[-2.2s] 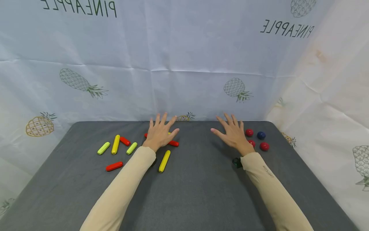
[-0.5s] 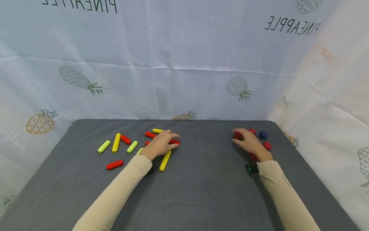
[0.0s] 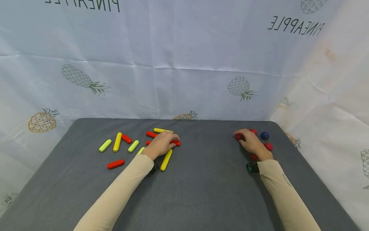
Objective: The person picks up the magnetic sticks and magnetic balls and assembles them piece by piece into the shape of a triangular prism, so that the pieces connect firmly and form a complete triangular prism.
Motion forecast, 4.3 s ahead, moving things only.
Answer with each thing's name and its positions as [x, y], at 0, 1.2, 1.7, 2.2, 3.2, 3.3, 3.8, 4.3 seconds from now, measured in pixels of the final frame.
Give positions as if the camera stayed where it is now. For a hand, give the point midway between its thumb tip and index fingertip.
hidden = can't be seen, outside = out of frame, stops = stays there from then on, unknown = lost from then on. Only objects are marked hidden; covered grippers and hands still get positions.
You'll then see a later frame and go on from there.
red magnetic stick: [175, 142] [175, 143] [178, 150] [181, 154] [188, 161] [188, 161] [190, 163] [186, 168]
red magnetic ball: [239, 137] [228, 140] [218, 145] [212, 151] [203, 161] [203, 161] [201, 162] [198, 166]
left hand: [177, 145] [179, 146] [182, 152] [185, 157] [192, 164] [192, 165] [193, 166] [190, 171]
right hand: [238, 138] [227, 142] [216, 148] [210, 154] [200, 165] stops

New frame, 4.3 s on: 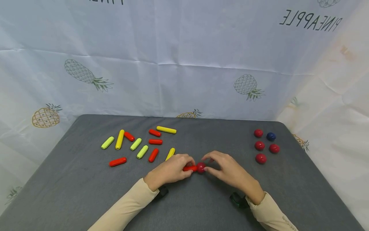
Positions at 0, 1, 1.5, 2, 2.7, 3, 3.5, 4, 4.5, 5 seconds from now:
red magnetic stick: [190, 169] [189, 179] [193, 181] [200, 177] [200, 174] [201, 173] [201, 173] [201, 172] [201, 170] [199, 168]
red magnetic ball: [201, 167] [194, 167] [193, 167] [190, 167] stops
red magnetic ball: [261, 158] [261, 158] [261, 158] [261, 158] [261, 158] [261, 158] [261, 158] [260, 157] [255, 153] [245, 153]
right hand: [203, 166] [219, 161] [227, 157] [237, 155] [248, 155] [253, 155] [257, 157] [259, 161] [253, 156] [244, 156]

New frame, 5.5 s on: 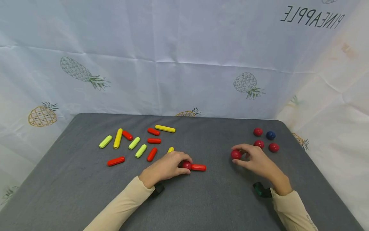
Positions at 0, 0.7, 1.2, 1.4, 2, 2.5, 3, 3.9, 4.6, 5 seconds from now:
red magnetic ball: [236, 155] [225, 161] [219, 165] [216, 166] [212, 169] stops
red magnetic stick: [152, 155] [152, 155] [152, 155] [152, 155] [152, 155] hidden hidden [153, 154] [163, 153] [170, 155]
left hand: [191, 171] [191, 172] [191, 172] [192, 172] [190, 171] [179, 158] [170, 152] [157, 157] [166, 155] [173, 157]
right hand: [234, 157] [223, 164] [216, 168] [213, 170] [209, 173] stops

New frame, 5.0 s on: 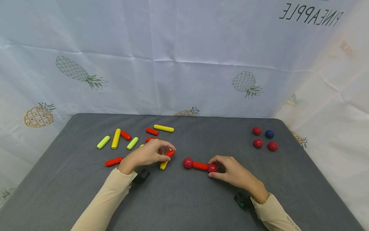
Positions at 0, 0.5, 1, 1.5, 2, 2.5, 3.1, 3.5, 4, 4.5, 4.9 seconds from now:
red magnetic stick: [201, 166] [201, 165] [200, 165] [197, 163] [198, 162] [198, 161] [197, 161] [196, 160] stops
red magnetic ball: [213, 169] [213, 168] [211, 168] [209, 168] [209, 168] [209, 164] [209, 161] [208, 159] [207, 156] stops
red magnetic stick: [168, 155] [176, 162] [181, 167] [182, 168] [183, 168] [185, 170] [188, 173] stops
left hand: [172, 157] [179, 164] [183, 168] [185, 168] [186, 166] [187, 160] [187, 162] stops
right hand: [209, 173] [209, 172] [208, 172] [205, 172] [204, 172] [206, 168] [208, 162] [221, 156] [234, 151] [244, 147] [252, 144]

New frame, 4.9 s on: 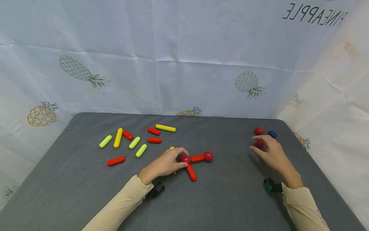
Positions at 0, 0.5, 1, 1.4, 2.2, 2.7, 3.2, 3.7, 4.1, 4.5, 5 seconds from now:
red magnetic ball: [209, 157] [208, 156] [208, 157] [209, 157] [208, 155] [205, 151] [204, 151] [202, 149] [202, 148] [203, 149] [208, 157]
red magnetic ball: [260, 144] [260, 144] [256, 147] [252, 149] [238, 152] [227, 156] [218, 164] [211, 171] [209, 174] [207, 176] [200, 185]
right hand: [254, 144] [255, 145] [255, 149] [250, 151] [236, 154] [224, 160] [215, 168] [208, 175] [206, 179] [204, 178] [208, 168]

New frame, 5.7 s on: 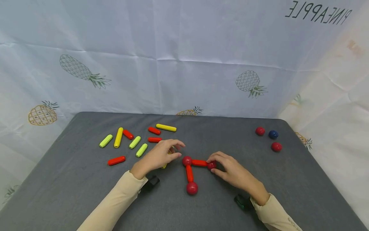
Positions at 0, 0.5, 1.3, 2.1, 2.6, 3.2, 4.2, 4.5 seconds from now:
red magnetic ball: [192, 189] [191, 188] [189, 189] [188, 187] [187, 185] [186, 184] [183, 184] [182, 186]
red magnetic stick: [155, 140] [156, 141] [157, 142] [168, 145] [173, 149] [179, 155] [195, 172] [195, 176]
left hand: [182, 153] [170, 145] [160, 144] [171, 147] [176, 151] [183, 157] [199, 176] [200, 179]

